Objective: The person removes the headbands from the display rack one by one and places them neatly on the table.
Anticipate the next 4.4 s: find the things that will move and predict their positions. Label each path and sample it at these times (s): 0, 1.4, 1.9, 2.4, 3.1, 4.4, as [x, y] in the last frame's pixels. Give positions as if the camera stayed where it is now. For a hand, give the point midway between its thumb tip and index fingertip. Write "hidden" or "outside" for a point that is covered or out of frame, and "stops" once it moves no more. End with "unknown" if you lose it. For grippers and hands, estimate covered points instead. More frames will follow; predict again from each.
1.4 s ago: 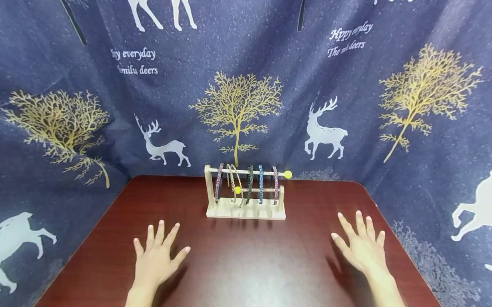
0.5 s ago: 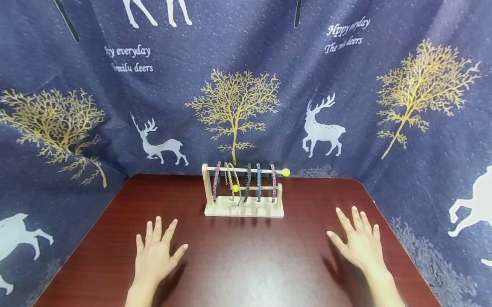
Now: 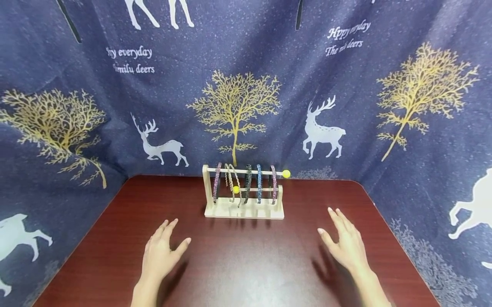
pink beaded headband: [274, 181] [274, 181] [274, 181] [274, 181] [274, 180] [279, 168]
left hand: [181, 231] [199, 217] [203, 213] [209, 210] [212, 207] [211, 206]
right hand: [324, 220] [295, 207] [285, 201] [281, 196] [274, 196] [279, 183]

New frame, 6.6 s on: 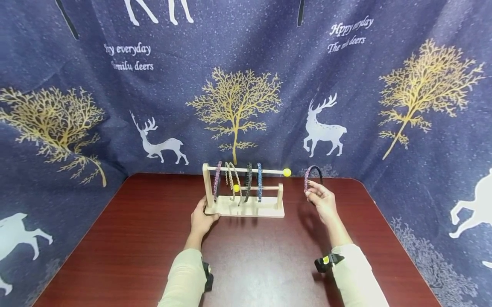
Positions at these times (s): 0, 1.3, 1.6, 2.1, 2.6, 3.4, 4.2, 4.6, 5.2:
pink beaded headband: [309, 171] [292, 183] stops
blue beaded headband: [260, 179] [260, 179] [260, 179] [260, 179] [260, 179] [260, 179] [260, 178] [263, 172] [271, 170]
right hand: [307, 188] [296, 203] [297, 202] [295, 198] [286, 197] [268, 193] [257, 196] [259, 191] [267, 187]

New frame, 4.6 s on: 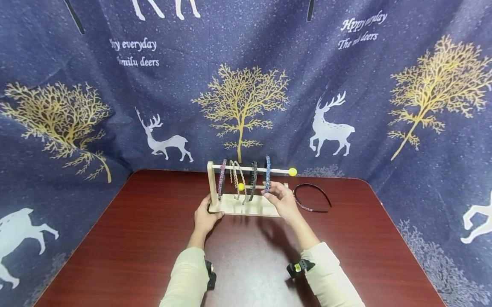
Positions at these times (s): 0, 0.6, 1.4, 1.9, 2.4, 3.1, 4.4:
blue beaded headband: [268, 171] [277, 169] [290, 161] [298, 160] [312, 166] [327, 178] [351, 189]
right hand: [264, 191] [272, 186] [283, 179] [293, 178] [307, 183] [325, 199] [351, 210]

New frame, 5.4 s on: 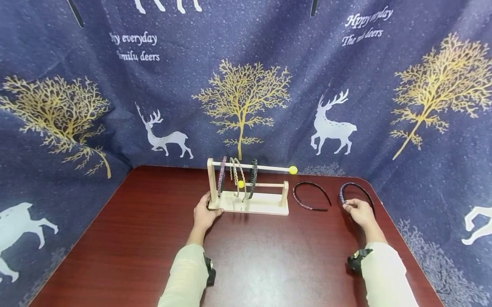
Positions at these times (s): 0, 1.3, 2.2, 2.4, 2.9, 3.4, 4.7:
blue beaded headband: [346, 186] [336, 191] stops
right hand: [345, 205] [338, 203] [313, 197] [307, 196] [292, 195] [276, 197] [252, 193]

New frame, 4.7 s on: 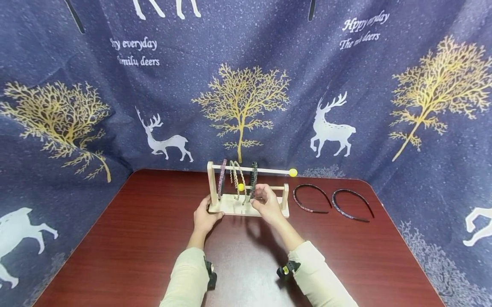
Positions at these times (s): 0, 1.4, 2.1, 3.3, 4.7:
black sparkly headband: [254, 178] [278, 163] [305, 155] [299, 194] [246, 222]
right hand: [252, 196] [274, 182] [298, 178] [292, 216] [251, 246]

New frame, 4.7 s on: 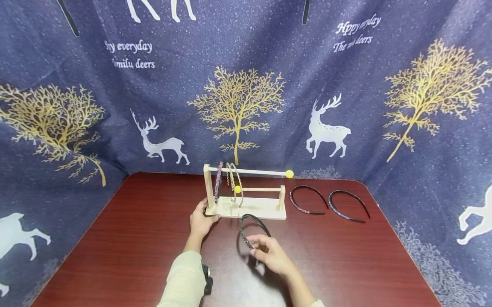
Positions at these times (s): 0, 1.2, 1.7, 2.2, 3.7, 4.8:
black sparkly headband: [243, 223] [226, 227] stops
thin gold headband: [239, 177] [239, 177] [239, 177] [239, 177] [239, 178] [268, 154]
right hand: [248, 248] [234, 254] [234, 251] [244, 227] [240, 194] [266, 182]

